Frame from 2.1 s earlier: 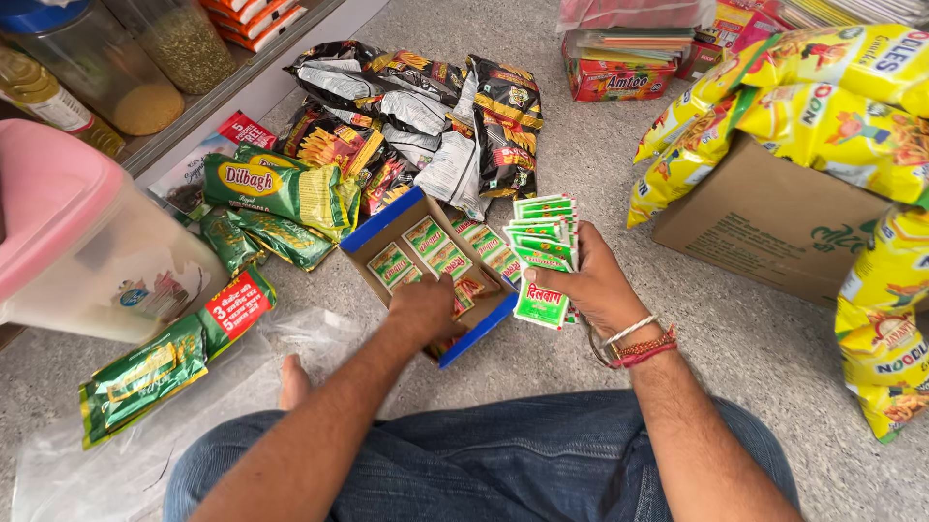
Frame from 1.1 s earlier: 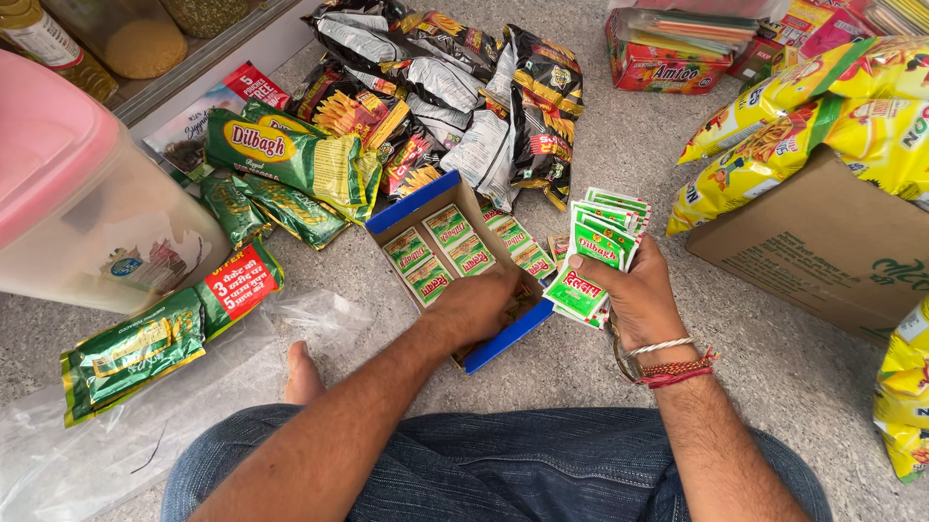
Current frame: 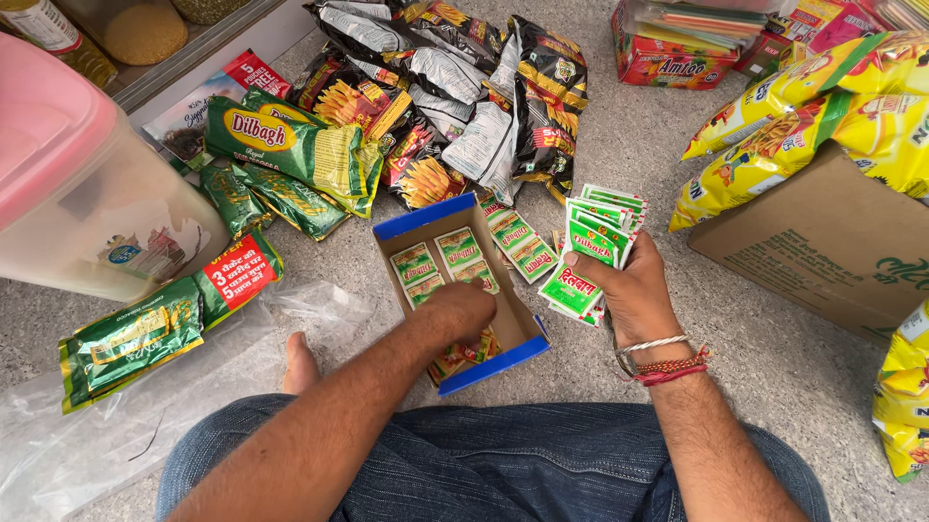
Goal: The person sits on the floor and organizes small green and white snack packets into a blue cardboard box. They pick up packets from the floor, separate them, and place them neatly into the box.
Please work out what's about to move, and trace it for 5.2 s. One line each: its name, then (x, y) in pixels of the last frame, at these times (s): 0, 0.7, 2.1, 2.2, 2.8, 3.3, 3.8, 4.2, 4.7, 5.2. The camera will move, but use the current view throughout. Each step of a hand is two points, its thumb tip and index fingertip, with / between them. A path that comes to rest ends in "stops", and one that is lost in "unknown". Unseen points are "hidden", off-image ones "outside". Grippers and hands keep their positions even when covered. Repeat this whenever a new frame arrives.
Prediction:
blue cardboard box: (460, 294) (464, 318) stops
stack of green and white packets: (592, 254) (584, 265) (599, 254) (599, 252) (475, 290) (464, 298) (465, 274) (464, 282) (483, 263) (464, 274)
bunch of small red and yellow sachets: (467, 349) (510, 263) (456, 287) (438, 240) (414, 267) hidden hidden hidden (397, 271) (394, 262)
left hand: (470, 353)/(480, 328) (530, 253)/(518, 244) (479, 270)/(487, 251) (454, 226)/(460, 214) (435, 222)/(430, 216) (428, 231)/(423, 218) (423, 230)/(418, 216) (419, 228)/(417, 214) (413, 224)/(411, 209) (416, 221)/(412, 204)
right hand: (571, 259)/(595, 226) (564, 270)/(555, 230) (582, 251)/(580, 230) (582, 253)/(580, 227) (445, 304)/(449, 273) (429, 320)/(426, 296) (453, 308)/(478, 280) (449, 312)/(471, 278) (447, 298)/(472, 267) (421, 299)/(426, 274)

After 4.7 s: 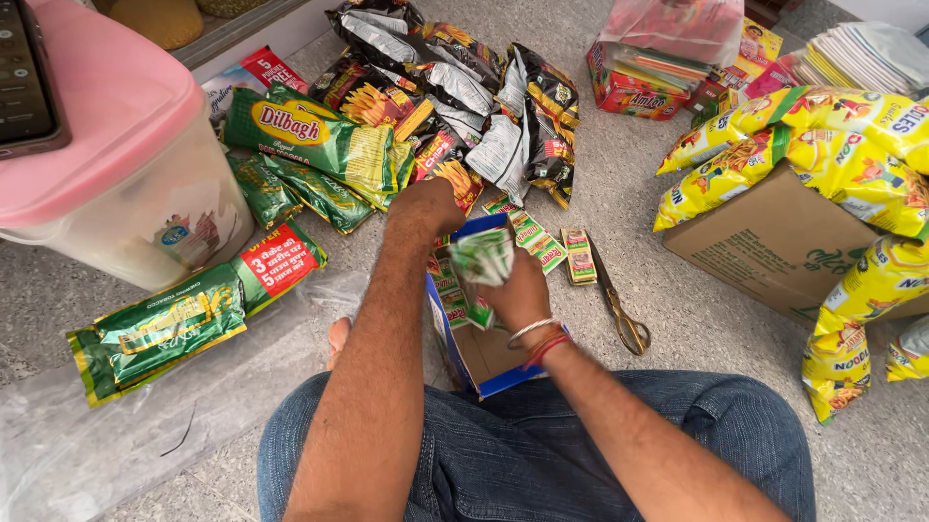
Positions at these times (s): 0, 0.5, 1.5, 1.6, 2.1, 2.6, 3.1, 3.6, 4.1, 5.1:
stack of green and white packets: (482, 267) (464, 276) (458, 308) (459, 308) (456, 284) (460, 262) (463, 257) (524, 277) stops
bunch of small red and yellow sachets: (438, 261) (437, 253) (432, 245) (433, 246) (433, 247) (431, 247) (435, 248) (480, 232) (465, 276) (468, 267)
left hand: (450, 220)/(442, 208) (453, 217)/(444, 203) (441, 202)/(435, 189) (443, 204)/(434, 191) (445, 208)/(434, 194) (447, 210)/(436, 195) (449, 207)/(443, 199) (506, 204)/(507, 186) (475, 258)/(483, 238) (488, 244)/(495, 237)
right hand: (473, 289)/(493, 262) (449, 290)/(449, 269) (484, 298)/(462, 273) (484, 298)/(464, 276) (477, 303)/(458, 238) (490, 269)/(482, 249) (463, 290)/(460, 274) (500, 263)/(490, 249) (513, 245)/(501, 222) (544, 218)/(541, 212)

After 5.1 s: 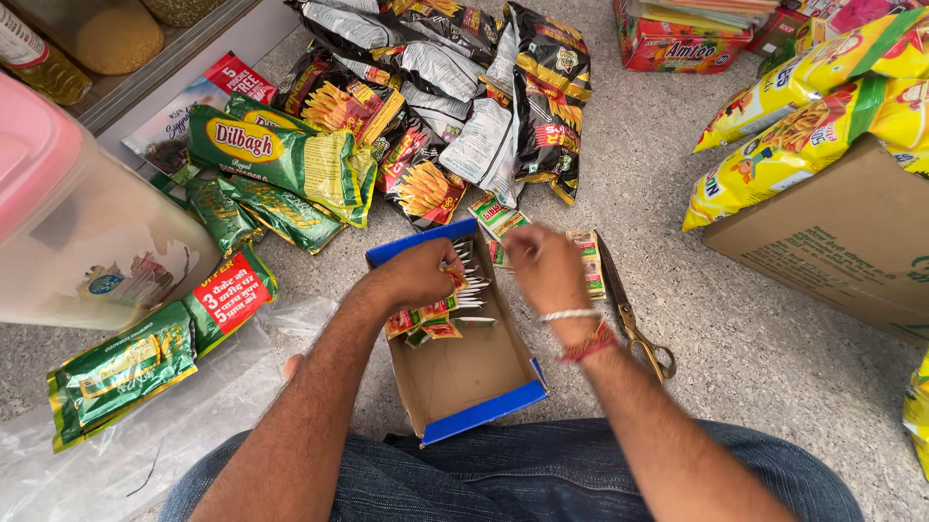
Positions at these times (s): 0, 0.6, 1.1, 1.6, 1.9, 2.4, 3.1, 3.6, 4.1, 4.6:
bunch of small red and yellow sachets: (425, 315) (430, 311) (444, 295) (440, 323) (445, 337) (455, 319) (441, 287) (449, 292) stops
strip of green and white packets: (501, 220) (512, 230) (500, 243) (521, 228) (525, 254) (517, 221) (474, 242) (465, 250) (461, 246) (481, 266)
left hand: (445, 288)/(456, 276) (448, 286)/(468, 277) (453, 228)/(467, 237) (483, 249)/(479, 241) (503, 267)/(493, 255) (490, 233)/(493, 231) (452, 202)/(465, 208) (440, 203)/(453, 206) (435, 201)/(448, 201) (452, 201)/(464, 205)
right hand: (511, 251)/(511, 242) (529, 251)/(537, 228) (535, 241)/(527, 245) (557, 234)/(553, 240) (533, 247)/(530, 257) (566, 204)/(527, 236) (500, 247)/(492, 263) (487, 243)/(493, 267) (484, 242)/(491, 265) (483, 255)/(468, 268)

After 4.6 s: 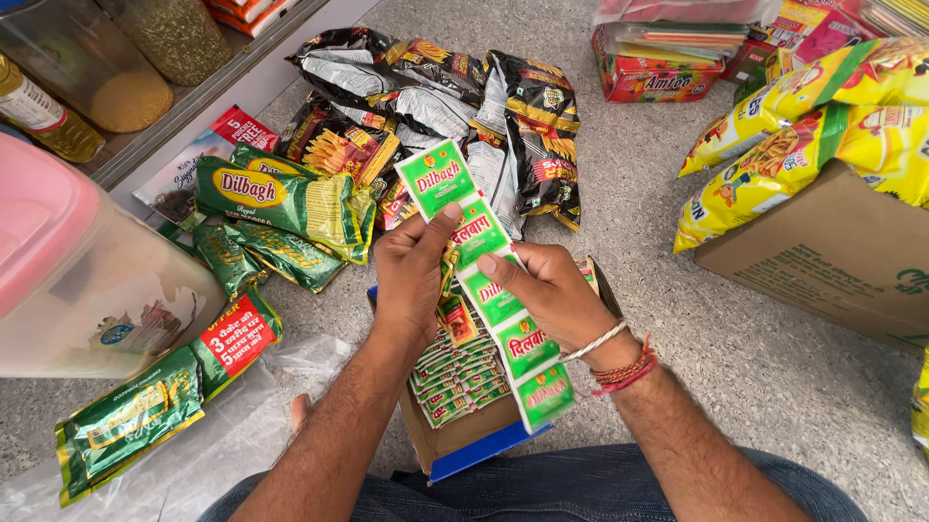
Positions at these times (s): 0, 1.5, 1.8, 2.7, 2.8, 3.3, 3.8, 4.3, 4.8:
bunch of small red and yellow sachets: (456, 307) (452, 311) (443, 298) (375, 274) (410, 313) (401, 326) (391, 293) (395, 297) (398, 298)
strip of green and white packets: (486, 276) (478, 246) (460, 236) (334, 187) (425, 220) (480, 257) (434, 292) stops
left hand: (452, 210)/(466, 212) (460, 224)/(471, 234) (441, 207)/(454, 217) (331, 179)/(344, 190) (416, 218)/(418, 236) (460, 254)/(448, 238) (394, 195)/(395, 195) stops
right hand: (487, 265)/(474, 277) (496, 262)/(487, 278) (495, 252)/(487, 275) (539, 225)/(525, 243) (555, 212)/(538, 225) (485, 259)/(483, 242) (438, 323)/(427, 309) (433, 316)/(425, 302) (445, 310)/(434, 297)

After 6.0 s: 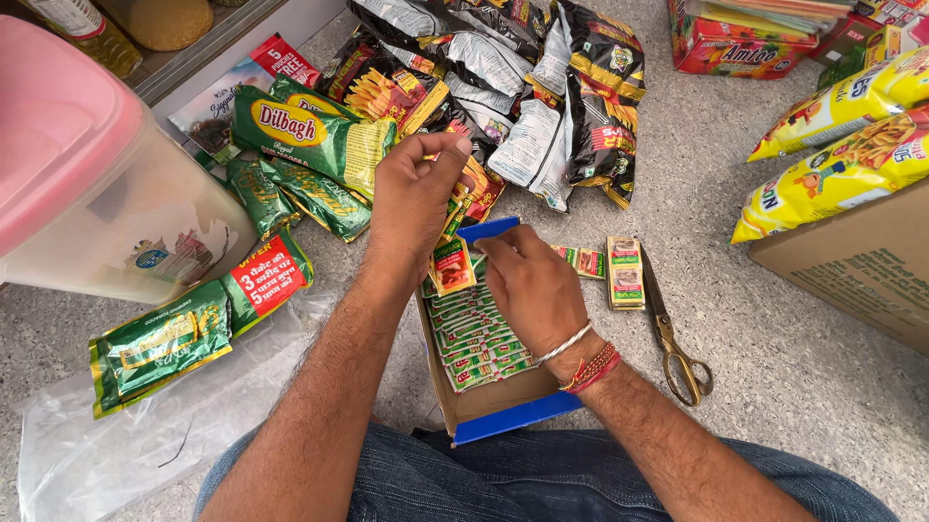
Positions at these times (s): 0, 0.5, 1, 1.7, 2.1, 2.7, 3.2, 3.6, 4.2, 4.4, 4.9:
bunch of small red and yellow sachets: (451, 255) (449, 265) (423, 317) (414, 314) (420, 320) stops
left hand: (466, 147)/(465, 143) (474, 165)/(479, 167) (483, 261)/(466, 266) (459, 254)/(439, 243) (467, 271)/(447, 261) (465, 260)/(451, 256) (463, 261)/(450, 254) (467, 273)/(449, 266) (468, 273)/(456, 271) (474, 269)/(463, 267) (472, 276)/(459, 274)
right hand: (492, 268)/(483, 246) (480, 263)/(486, 248) (495, 261)/(486, 244) (491, 266)/(481, 246) (502, 263)/(498, 250) (496, 283)/(478, 260) (499, 286)/(478, 270) (502, 284)/(483, 263) (502, 283)/(487, 269) (501, 284)/(491, 271) (500, 280)/(485, 265)

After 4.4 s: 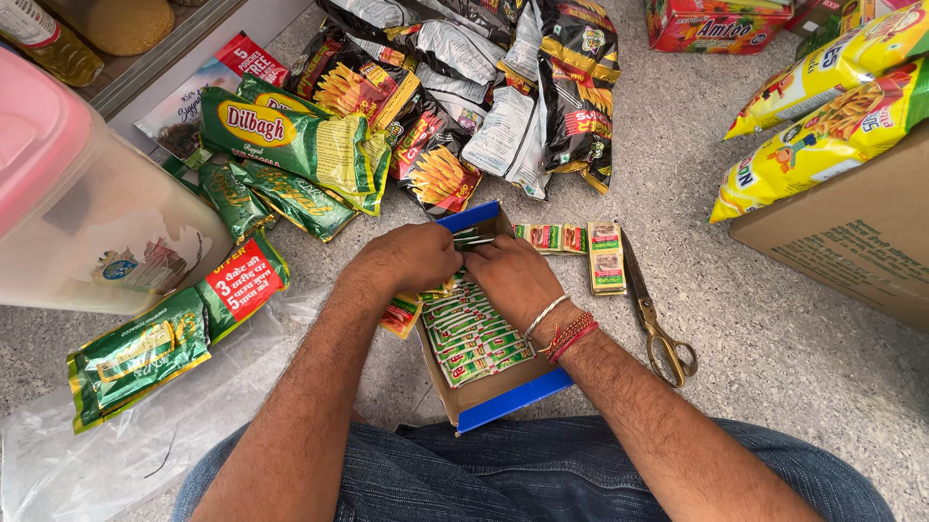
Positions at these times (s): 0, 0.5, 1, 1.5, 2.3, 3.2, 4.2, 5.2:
bunch of small red and yellow sachets: (404, 313) (404, 315) (405, 314) (408, 313) (400, 268) (404, 273) (411, 272) (464, 228)
strip of green and white packets: (470, 239) (469, 239) (470, 238) (471, 238) (496, 192) (456, 275) (455, 260) (476, 274)
left hand: (453, 263)/(443, 261) (451, 270)/(439, 268) (450, 265)/(440, 266) (456, 265)/(445, 271) (427, 189)/(431, 202) (430, 188)/(422, 197) (433, 177)/(426, 188) (425, 151)/(449, 177)
right hand: (482, 276)/(472, 264) (481, 273)/(465, 258) (482, 275)/(466, 259) (479, 275)/(471, 262) (529, 204)/(528, 190) (481, 295)/(480, 284) (467, 286)/(463, 267) (462, 234)/(459, 209)

